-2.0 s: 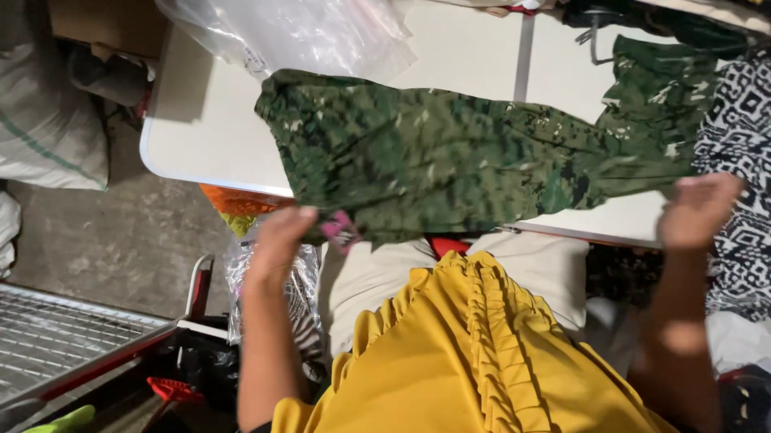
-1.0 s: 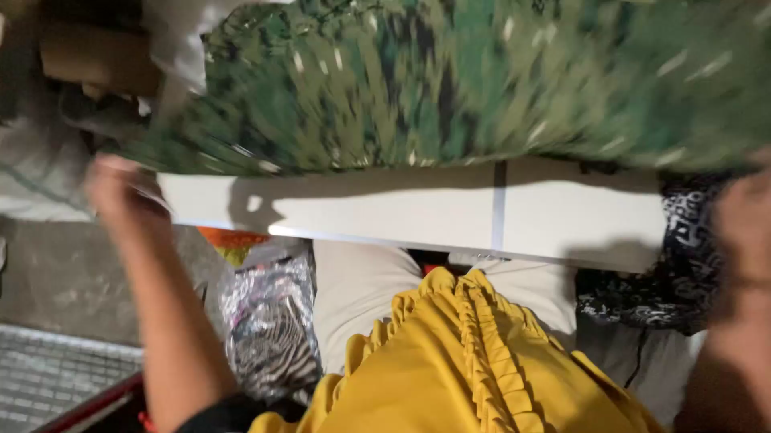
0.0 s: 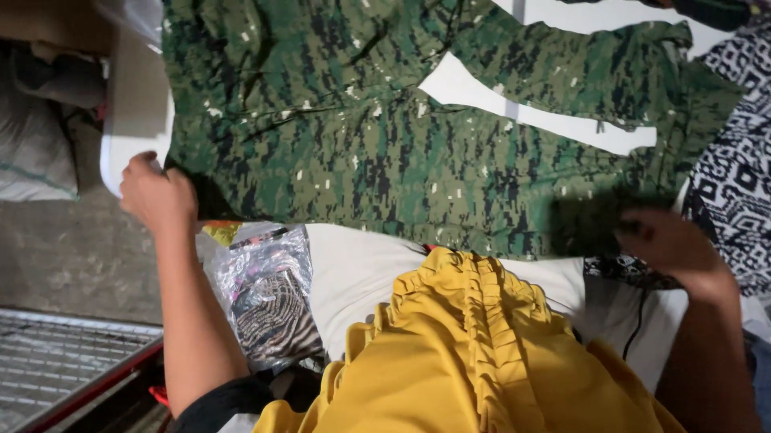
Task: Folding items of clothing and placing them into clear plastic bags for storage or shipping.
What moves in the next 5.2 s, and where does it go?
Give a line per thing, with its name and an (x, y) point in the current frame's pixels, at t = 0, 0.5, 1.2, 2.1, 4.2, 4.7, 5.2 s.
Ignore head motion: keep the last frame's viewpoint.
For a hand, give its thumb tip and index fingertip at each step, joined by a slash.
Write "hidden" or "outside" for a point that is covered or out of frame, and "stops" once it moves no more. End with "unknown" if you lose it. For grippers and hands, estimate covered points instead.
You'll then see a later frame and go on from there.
green camouflage pants: (404, 126) (389, 125) (405, 122) (378, 104) (394, 125) (429, 134) (438, 136)
left hand: (168, 175)/(153, 161) (167, 108)/(135, 108) (156, 108)/(137, 100) (375, 212)/(362, 212) outside (203, 179)/(180, 160) (180, 173)/(182, 174)
right hand: (626, 237)/(634, 227) (538, 133)/(543, 128) (562, 162)/(598, 129) (679, 130)/(711, 115) unknown

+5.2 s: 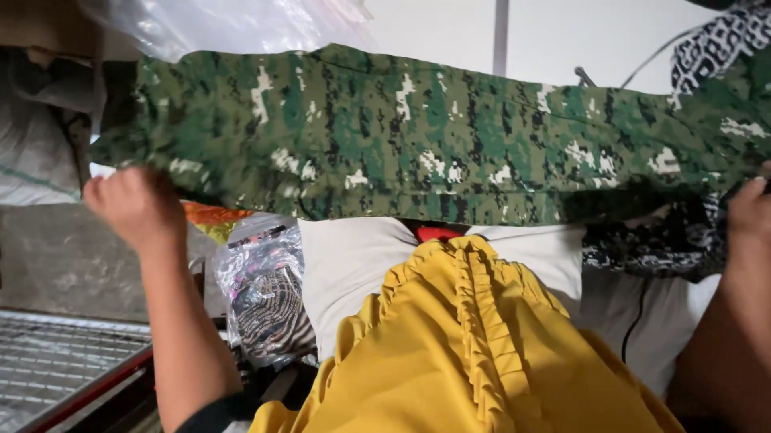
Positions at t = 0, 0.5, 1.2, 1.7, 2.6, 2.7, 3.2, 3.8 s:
green camouflage pants: (422, 138) (431, 141) (419, 127) (414, 136) (275, 167) (290, 145) (280, 141) (273, 142)
left hand: (159, 183)/(161, 184) (146, 213)/(146, 209) (442, 214)/(444, 196) (436, 218)/(447, 193) (462, 236)/(443, 237) (458, 232)/(440, 226) (446, 223)/(434, 226) (376, 209)/(370, 219)

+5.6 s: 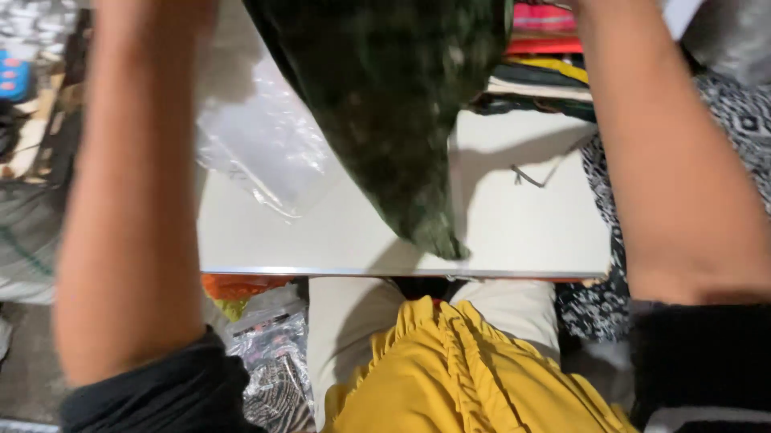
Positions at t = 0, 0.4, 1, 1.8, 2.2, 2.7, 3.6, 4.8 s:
green camouflage pants: (385, 90) (338, 61) (400, 221) (466, 207) (476, 200) (458, 187) (458, 168) (458, 168)
left hand: outside (224, 104)/(210, 94) (437, 351)/(431, 342) (551, 313)/(571, 308) (382, 143)/(358, 119) (335, 153)/(314, 139) (397, 179)/(380, 175) (396, 155)/(381, 140)

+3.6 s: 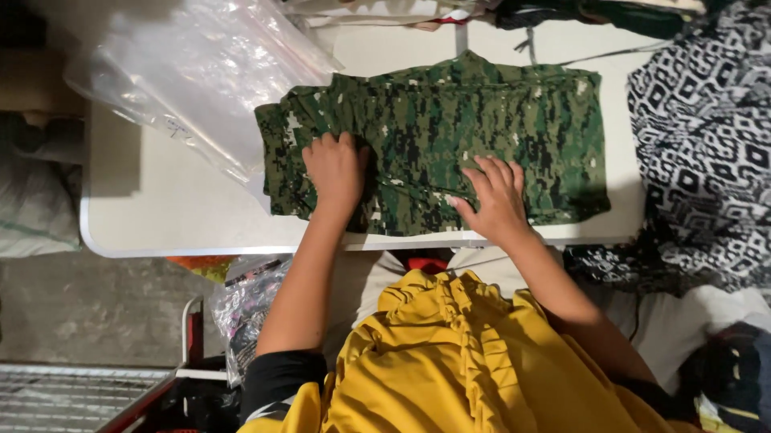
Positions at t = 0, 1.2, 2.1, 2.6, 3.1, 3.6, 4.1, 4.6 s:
green camouflage pants: (434, 144) (434, 144) (425, 157) (360, 163) (347, 172) (347, 172) (351, 179) (593, 135)
left hand: (364, 150)/(344, 148) (359, 122)/(337, 105) (421, 187)/(425, 160) (303, 185)/(303, 162) (274, 191)/(254, 160) (444, 216)/(418, 182) (420, 252)/(412, 226) (506, 246)/(499, 213)
right hand: (453, 202)/(467, 172) (563, 175)/(573, 166) (531, 126)/(533, 69) (362, 219)/(352, 203) (386, 232)/(390, 188) (446, 201)/(445, 180) (422, 144)/(422, 134) (622, 36)/(637, 16)

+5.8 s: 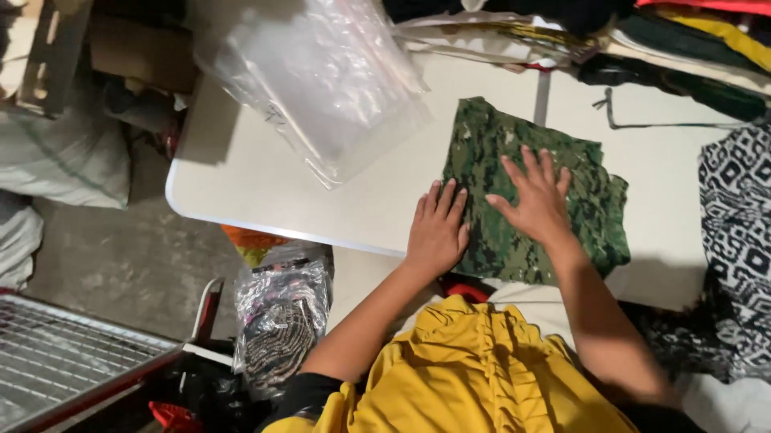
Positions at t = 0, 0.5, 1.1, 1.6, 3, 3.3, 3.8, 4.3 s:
clear plastic zip bag: (313, 78) (300, 90) (223, 62) (404, 182) (393, 217) (426, 198) (370, 194) (340, 196)
left hand: (463, 228)/(459, 193) (360, 156)/(352, 139) (261, 114)/(267, 109) (468, 251)/(477, 239) (466, 240)/(458, 240) (385, 206)/(374, 193) (358, 196)/(351, 194) (375, 188)/(370, 187)
right hand: (489, 200)/(504, 161) (500, 194)/(510, 158) (502, 190)/(513, 159) (548, 177)/(538, 169) (476, 258)/(477, 262) (554, 211)/(561, 207) (458, 205)/(457, 180) (443, 163)/(468, 136)

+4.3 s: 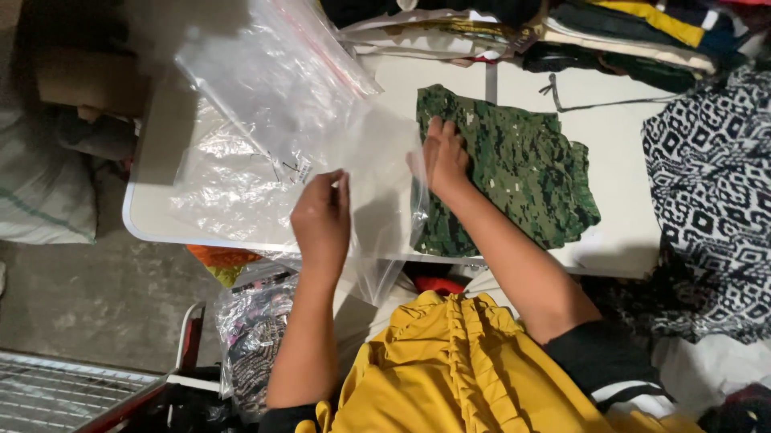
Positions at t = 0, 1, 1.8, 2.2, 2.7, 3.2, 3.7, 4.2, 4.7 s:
green camouflage pants: (506, 171) (499, 200) (458, 172) (454, 173) (450, 178) (421, 172) (404, 174) (469, 190) (468, 194)
clear plastic zip bag: (301, 180) (308, 171) (287, 162) (286, 165) (294, 154) (303, 149) (310, 143) (430, 137) (430, 149)
left hand: (344, 176)/(338, 176) (413, 163)/(411, 156) (390, 236)/(382, 217) (392, 221)/(376, 208) (386, 262)/(382, 236) (393, 255)/(385, 219) (393, 258)/(377, 224) (425, 281)/(420, 243) (416, 274)/(419, 243)
right hand: (413, 150)/(435, 122) (420, 197)/(405, 178) (381, 154)/(385, 117) (379, 156)/(378, 120) (376, 149)/(374, 117) (349, 205)/(344, 165) (364, 163)/(360, 135) (485, 189)/(512, 143) (439, 184)/(436, 155)

